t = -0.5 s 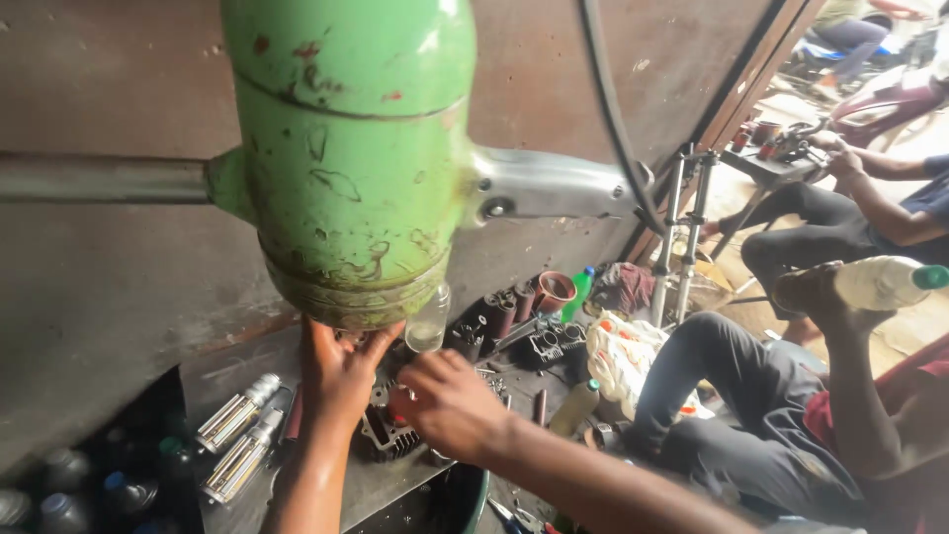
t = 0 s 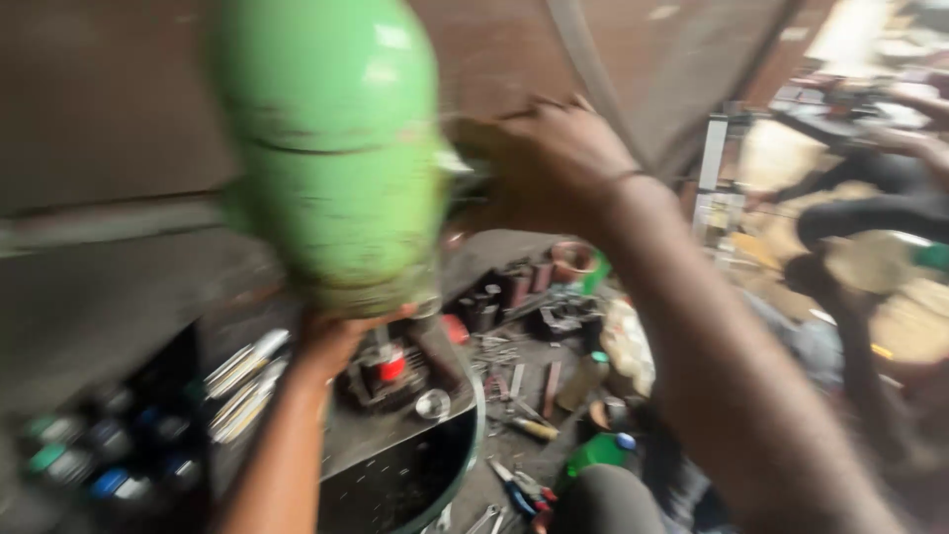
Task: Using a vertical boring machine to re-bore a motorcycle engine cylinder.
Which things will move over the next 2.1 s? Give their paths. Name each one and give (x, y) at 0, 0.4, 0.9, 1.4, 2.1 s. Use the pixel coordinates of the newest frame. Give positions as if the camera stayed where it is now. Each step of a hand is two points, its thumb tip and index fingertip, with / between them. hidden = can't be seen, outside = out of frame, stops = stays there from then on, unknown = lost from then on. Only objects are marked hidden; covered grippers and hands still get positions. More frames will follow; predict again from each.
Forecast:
green boring machine with side handles: (335, 171) (398, 198) (343, 198) (343, 199) (319, 218)
left hand: (399, 307)/(389, 271) (420, 298)/(405, 270) (419, 278)/(391, 274) (416, 309)/(404, 275) (253, 317)/(206, 238)
right hand: (442, 239)/(458, 145) (462, 256)/(507, 197) (422, 263)/(478, 195) (426, 263)/(463, 186) (424, 269)/(431, 155)

